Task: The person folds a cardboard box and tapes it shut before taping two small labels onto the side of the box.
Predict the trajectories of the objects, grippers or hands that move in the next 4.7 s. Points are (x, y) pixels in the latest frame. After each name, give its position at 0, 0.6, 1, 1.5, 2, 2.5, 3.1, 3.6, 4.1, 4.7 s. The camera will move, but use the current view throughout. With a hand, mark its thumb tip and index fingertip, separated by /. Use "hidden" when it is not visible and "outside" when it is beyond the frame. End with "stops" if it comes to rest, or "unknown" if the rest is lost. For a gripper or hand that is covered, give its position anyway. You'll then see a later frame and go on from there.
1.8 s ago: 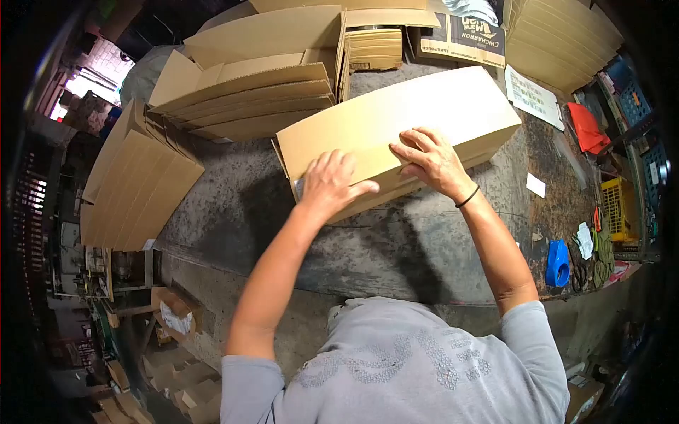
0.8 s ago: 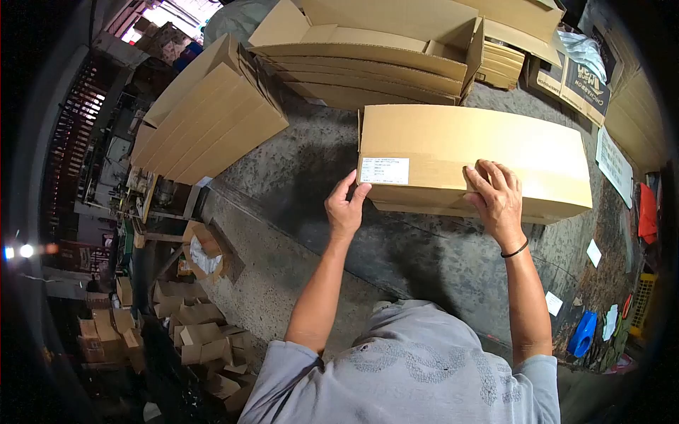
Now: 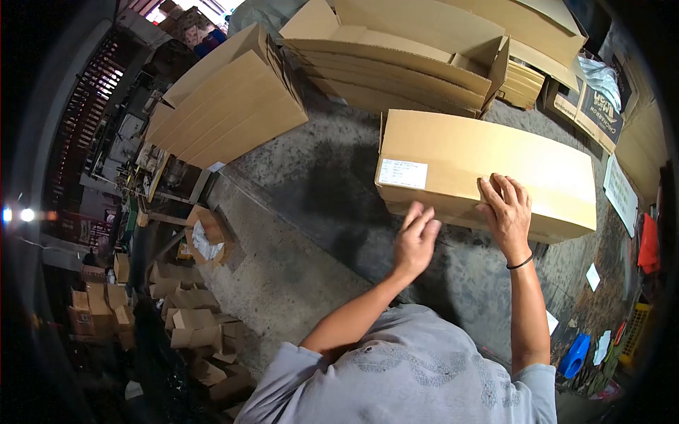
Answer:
long cardboard box: (485, 173) (483, 170) (484, 171) (485, 173) (505, 176) (565, 200) (607, 241) (606, 238) (605, 236) (600, 230)
left hand: (436, 222)/(420, 207) (391, 195)/(378, 199) (388, 199)/(385, 208) (375, 189)/(379, 198) (358, 126)/(361, 123) (521, 220)/(520, 219) (617, 186)/(618, 196) (611, 192)/(613, 204) (610, 196)/(610, 202) (602, 175)/(606, 191)

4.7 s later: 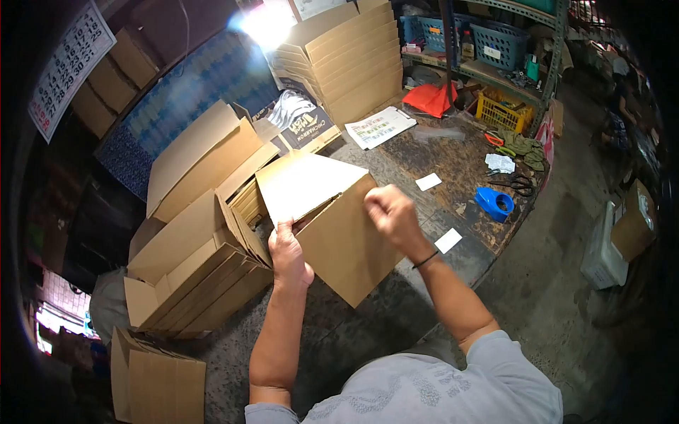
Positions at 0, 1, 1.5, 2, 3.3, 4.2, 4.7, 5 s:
long cardboard box: (327, 223) (332, 224) (328, 226) (324, 227) (322, 229) (324, 233) (333, 241) (344, 243)
left hand: (285, 213)/(301, 209) (283, 223)/(299, 217) (275, 225)/(288, 215) (271, 228)/(283, 218) (291, 231)/(303, 221) (295, 240)/(304, 239) (291, 261)/(300, 254) (303, 282)/(304, 272)
right hand: (370, 204)/(370, 201) (370, 182)/(370, 183) (386, 213)/(382, 206) (373, 220)/(368, 200) (356, 220)/(358, 216) (372, 235)/(369, 229) (369, 241)/(375, 205) (392, 247)/(396, 213)

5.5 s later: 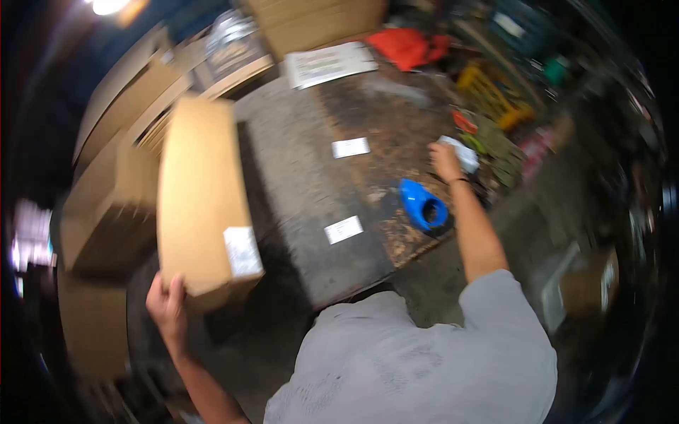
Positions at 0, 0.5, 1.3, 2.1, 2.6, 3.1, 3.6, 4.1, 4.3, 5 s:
long cardboard box: (205, 201) (165, 230) (140, 247) (140, 255) (142, 260) (218, 227) (218, 235) (215, 278) (215, 283) (201, 302)
small metal snips: hidden hidden (160, 247) (155, 260) (157, 264) (424, 152) (420, 171) (420, 171) (420, 171) hidden
small white label: (343, 229) (343, 229) (343, 229) (343, 229) (343, 229) (343, 229) (340, 231) (312, 173) (252, 229) (242, 254)
left hand: (177, 275)/(178, 275) (149, 196)/(137, 215) (133, 177)/(120, 194) (142, 183)/(138, 183) (158, 233)/(146, 236) (248, 317)/(240, 320) (244, 287)/(239, 276) (216, 363)/(213, 354) (220, 366)/(214, 359) (215, 372)/(208, 364)
right hand: (433, 153)/(430, 148) (422, 150)/(424, 144) (184, 238)/(176, 216) (176, 240)/(176, 230) (185, 252)/(176, 230) (423, 156)/(428, 150) (353, 234)/(344, 215) (329, 179)/(326, 172) (247, 213)/(237, 216) (252, 243)/(244, 236)

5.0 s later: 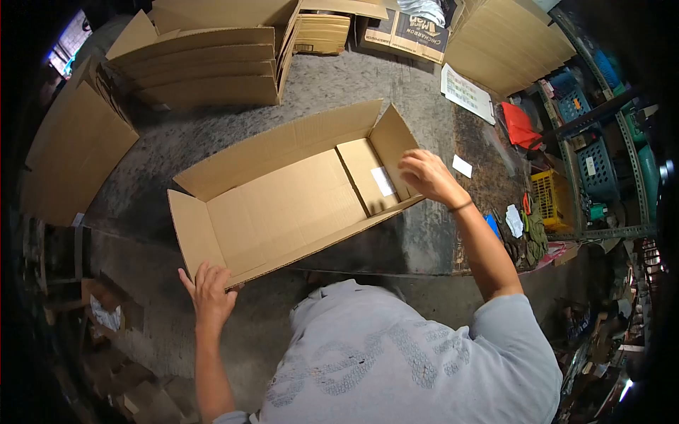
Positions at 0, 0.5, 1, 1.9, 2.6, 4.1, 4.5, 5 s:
long cardboard box: (297, 196) (302, 200) (229, 244) (42, 264) hidden (49, 123) stops
small white label: (382, 181) (385, 184) (316, 201) (37, 218) hidden hidden hidden hidden
left hand: (230, 290)/(227, 275) (238, 304)/(238, 292) (218, 355)/(209, 350) unknown
right hand: (407, 179)/(400, 168) (421, 203)/(421, 193) (361, 202)/(356, 190) (49, 160)/(43, 151) unknown

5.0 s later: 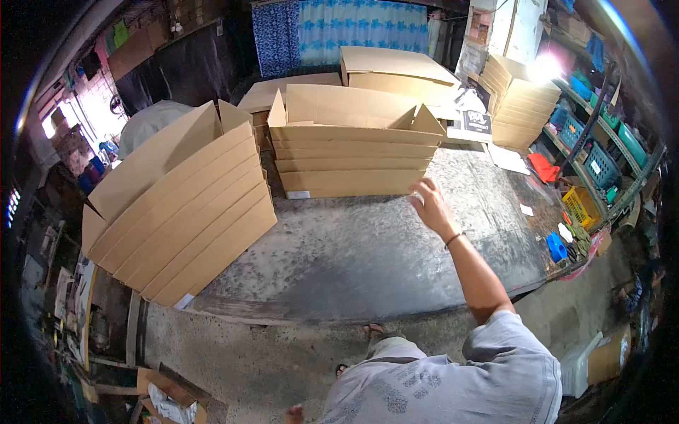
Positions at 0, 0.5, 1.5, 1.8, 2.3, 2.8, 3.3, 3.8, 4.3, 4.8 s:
long cardboard box: (355, 117) (351, 116) (359, 114) (361, 112) (356, 108) (379, 107) (474, 233) (489, 245) stops
left hand: (271, 402)/(261, 398) (319, 385)/(308, 385) (351, 223)/(341, 211) (395, 153)/(393, 132) (395, 164)/(394, 138) (339, 183)/(322, 171) (357, 257)/(364, 252) (410, 274)/(412, 271) (416, 272)/(405, 275) (430, 250)/(416, 245)
right hand: (412, 198)/(412, 190) (402, 138)/(406, 132) (402, 126)/(402, 123) (401, 131)/(400, 123) (401, 105)/(404, 101) (483, 101)/(483, 96) (535, 256)/(537, 249) (542, 262)/(542, 261) (540, 226)/(537, 223) (522, 250)/(520, 248)

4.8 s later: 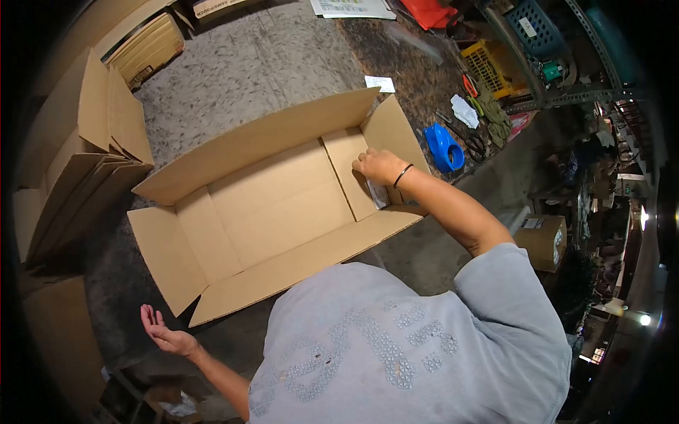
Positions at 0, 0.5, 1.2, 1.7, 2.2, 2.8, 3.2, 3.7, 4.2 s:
long cardboard box: (278, 201) (278, 201) (243, 150) (238, 115) stops
small white label: (377, 193) (376, 199) (517, 143) (520, 170) (480, 112) (462, 107) stops
left hand: (149, 329)/(143, 307) (235, 312)/(218, 298) (145, 156)/(135, 166) (169, 114)/(160, 90) (307, 163)/(299, 142) (334, 193)/(320, 182) (334, 189)/(321, 177) (343, 184)/(333, 170) (342, 185)/(331, 175)
right hand: (365, 172)/(363, 167) (368, 183)/(366, 180) (530, 158)/(532, 147) (531, 179)/(529, 175) (489, 117)/(487, 118) (463, 118)/(467, 101) (461, 118)/(467, 100) (392, 88)/(390, 74) (385, 96)/(383, 81)

